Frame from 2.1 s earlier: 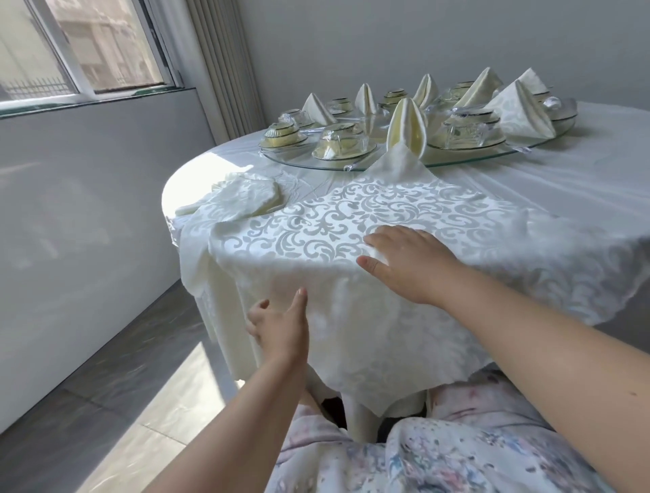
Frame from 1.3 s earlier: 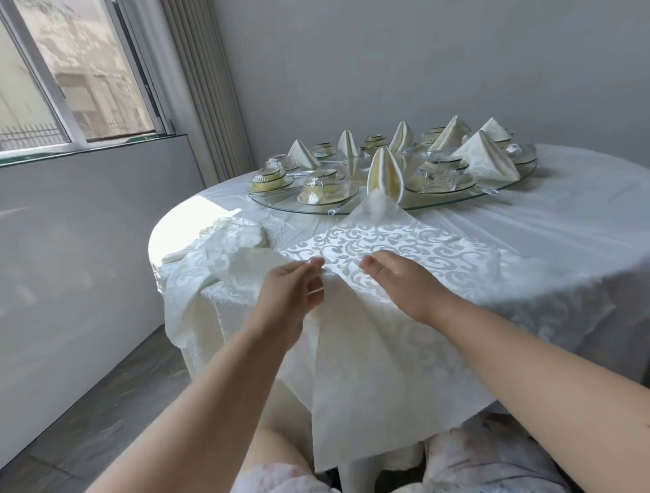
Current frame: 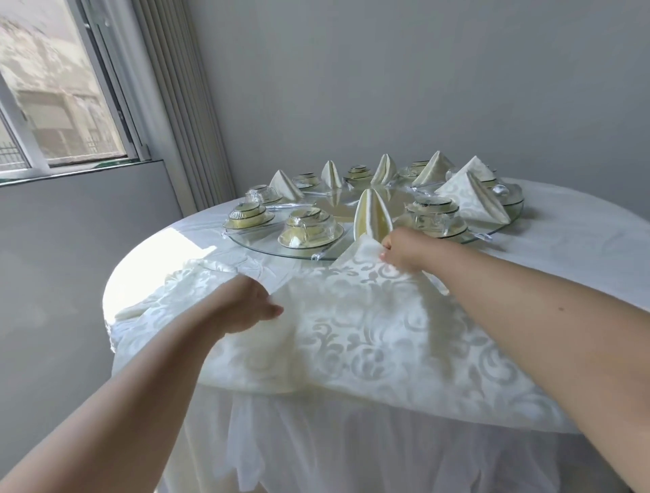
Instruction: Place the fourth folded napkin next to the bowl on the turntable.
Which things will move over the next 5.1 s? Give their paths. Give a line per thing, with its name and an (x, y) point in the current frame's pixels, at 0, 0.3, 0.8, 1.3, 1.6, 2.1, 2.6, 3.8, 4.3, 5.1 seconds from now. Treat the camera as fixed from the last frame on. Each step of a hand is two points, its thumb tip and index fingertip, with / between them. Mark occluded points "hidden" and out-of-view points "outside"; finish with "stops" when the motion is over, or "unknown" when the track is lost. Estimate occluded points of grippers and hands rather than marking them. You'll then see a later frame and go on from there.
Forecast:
white patterned cloth napkin: (361, 330) (360, 320) (357, 325) (372, 325) (378, 319) (384, 318) stops
left hand: (282, 307)/(264, 316) (288, 292)/(271, 296) (286, 290)/(272, 301) (296, 275)/(284, 259) (382, 328)/(375, 300) (391, 329)/(377, 295) (416, 330)/(393, 296) (301, 361)/(298, 316) (297, 363)/(303, 321) (303, 355)/(295, 318)
right hand: (380, 253)/(395, 257) (374, 252)/(384, 251) (373, 245)/(384, 242) (418, 269)/(434, 269) (442, 287)/(469, 293) (462, 292)/(485, 291) (411, 286)/(417, 265) (313, 332)/(322, 302) (495, 328)/(503, 301) (347, 341)/(361, 298)

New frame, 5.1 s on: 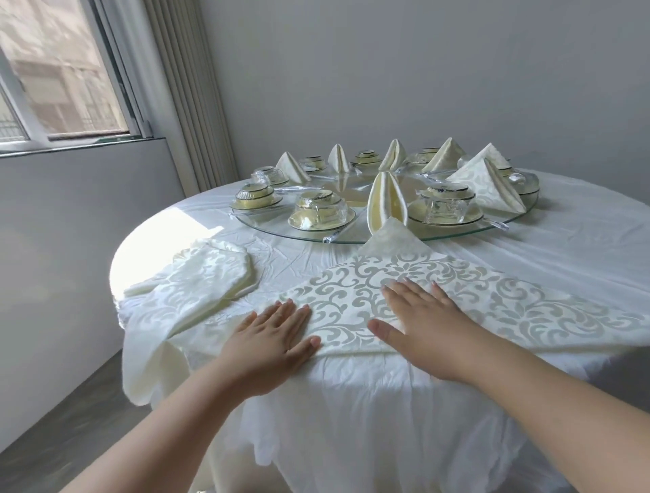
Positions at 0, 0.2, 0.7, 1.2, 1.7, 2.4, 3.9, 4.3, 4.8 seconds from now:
white patterned cloth napkin: (401, 300) (401, 300) (389, 301) (388, 301) (398, 320) (411, 321) (419, 320) (423, 319) (421, 335)
left hand: (321, 335)/(311, 298) (300, 332)/(307, 306) (214, 365)/(240, 333) (224, 260)/(213, 266) (276, 247)/(270, 251) (355, 259)/(339, 257) (355, 261)/(339, 254) (380, 280)/(374, 267) (389, 300)/(370, 270)
right hand: (369, 322)/(379, 281) (321, 347)/(309, 315) (325, 353)/(309, 319) (310, 326)/(320, 331) (341, 324)/(345, 343) (405, 301)/(385, 275) (420, 374)/(361, 369) (404, 381)/(363, 364) (418, 288)/(404, 302)

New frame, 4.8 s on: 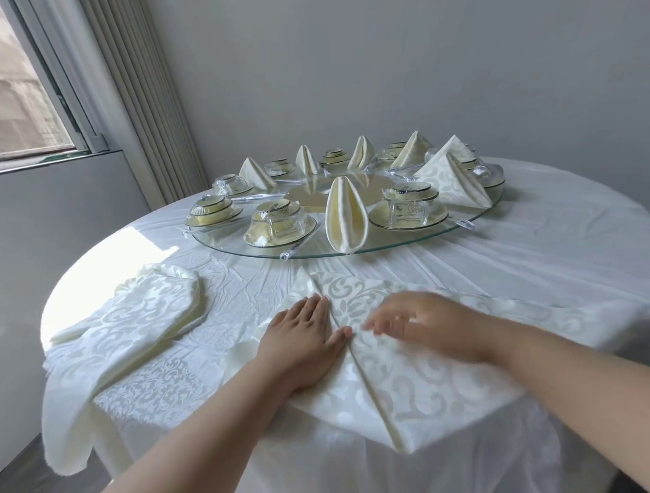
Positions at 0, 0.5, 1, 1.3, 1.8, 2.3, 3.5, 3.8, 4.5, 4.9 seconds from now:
white patterned cloth napkin: (386, 356) (391, 343) (392, 344) (385, 342) (367, 348) (351, 348) (351, 351) (349, 352) (350, 352) (346, 346)
left hand: (346, 323)/(327, 289) (345, 322)/(327, 290) (346, 323)/(326, 291) (345, 323)/(325, 291) (341, 317)/(328, 293) (306, 287)/(304, 266) (314, 280)/(320, 270) (315, 284)/(321, 277) (317, 283)/(319, 272) (306, 296)/(283, 297)
right hand: (364, 321)/(356, 331) (404, 304)/(427, 293) (582, 330)/(603, 324) (586, 299)/(566, 291) (374, 262)/(378, 260) (328, 278)/(337, 282) (326, 285)/(326, 271) (308, 304)/(309, 305) (343, 333)/(328, 333) (344, 293)/(368, 280)

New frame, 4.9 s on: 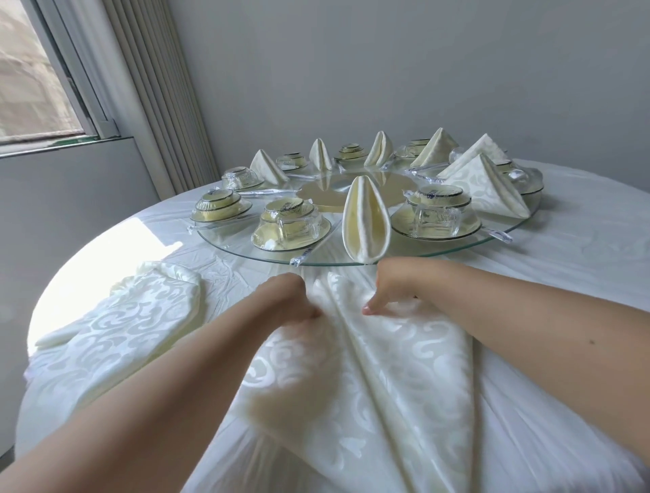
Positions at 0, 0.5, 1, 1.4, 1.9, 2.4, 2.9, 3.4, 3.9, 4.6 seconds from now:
white patterned cloth napkin: (361, 371) (359, 362) (352, 123) (393, 382) (375, 383) (364, 366) (364, 362) (355, 377) (362, 375) (361, 375)
left hand: (318, 309)/(291, 309) (320, 298)/(297, 304) (310, 47)/(263, 65) (368, 357)/(305, 365) (344, 356)/(313, 370) (333, 333)/(306, 347) (342, 337)/(328, 289) (340, 337)/(358, 315) (340, 337)/(360, 314) (340, 340)/(363, 311)
right hand: (361, 310)/(389, 297) (358, 305)/(369, 279) (384, 92)/(387, 83) (458, 400)/(441, 390) (399, 352)/(428, 353) (384, 330)/(408, 333) (380, 334)/(395, 319) (353, 338)/(359, 315) (393, 443)/(344, 415) (316, 311)/(325, 308)

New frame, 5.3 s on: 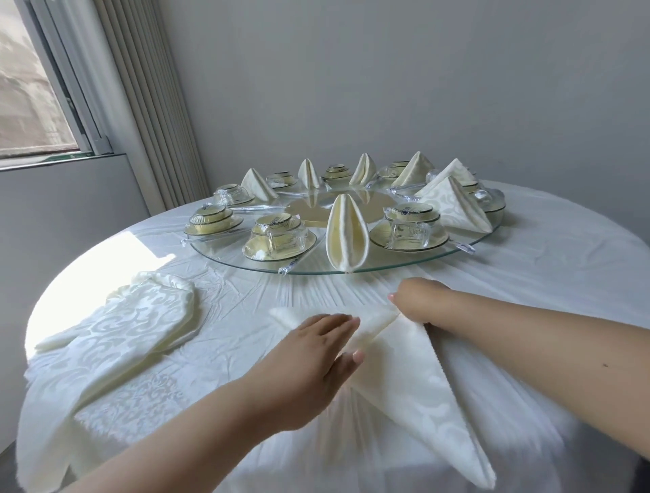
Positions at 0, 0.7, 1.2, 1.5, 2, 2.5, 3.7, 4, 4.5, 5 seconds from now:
white patterned cloth napkin: (391, 366) (413, 415) (410, 404) (384, 341) (376, 342) (377, 342) (373, 340) (379, 339) (371, 349) (368, 346)
left hand: (368, 346)/(365, 309) (404, 460)/(397, 377) (395, 456)/(424, 405) (352, 310)/(354, 352) (337, 322)/(336, 337) (347, 298)/(336, 293) (403, 357)/(369, 297) (400, 355)/(360, 299) (365, 323)/(347, 294) (343, 307)/(337, 289)
right hand: (398, 292)/(400, 296) (431, 369)/(364, 355) (431, 342)/(373, 359) (424, 272)/(405, 328) (389, 317)/(415, 330) (391, 318)/(415, 333) (358, 274)/(336, 285) (385, 298)/(359, 295) (407, 357)/(376, 322) (399, 394)/(361, 351)

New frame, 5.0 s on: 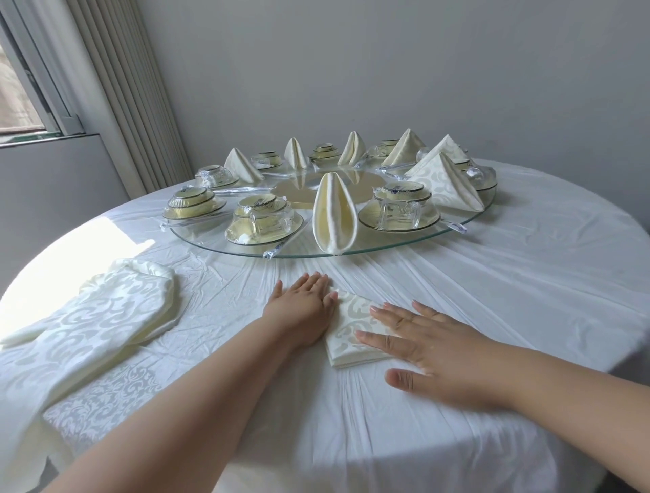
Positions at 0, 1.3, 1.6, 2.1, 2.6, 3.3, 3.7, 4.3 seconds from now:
white patterned cloth napkin: (357, 330) (366, 313) (368, 296) (325, 275) (325, 267) (352, 235) (354, 232) (355, 209)
left hand: (332, 291)/(325, 272) (348, 271)/(339, 289) (351, 234)/(345, 240) (218, 208)/(224, 229) (226, 232)/(224, 243) (297, 239)/(279, 272) (283, 226)/(293, 236) (268, 222)/(255, 258)
right hand: (390, 381)/(350, 336) (375, 330)/(385, 330) (375, 292)/(406, 308) (340, 260)/(377, 273) (347, 258)/(378, 274) (373, 235)/(407, 254) (371, 234)/(403, 254) (366, 198)/(376, 209)

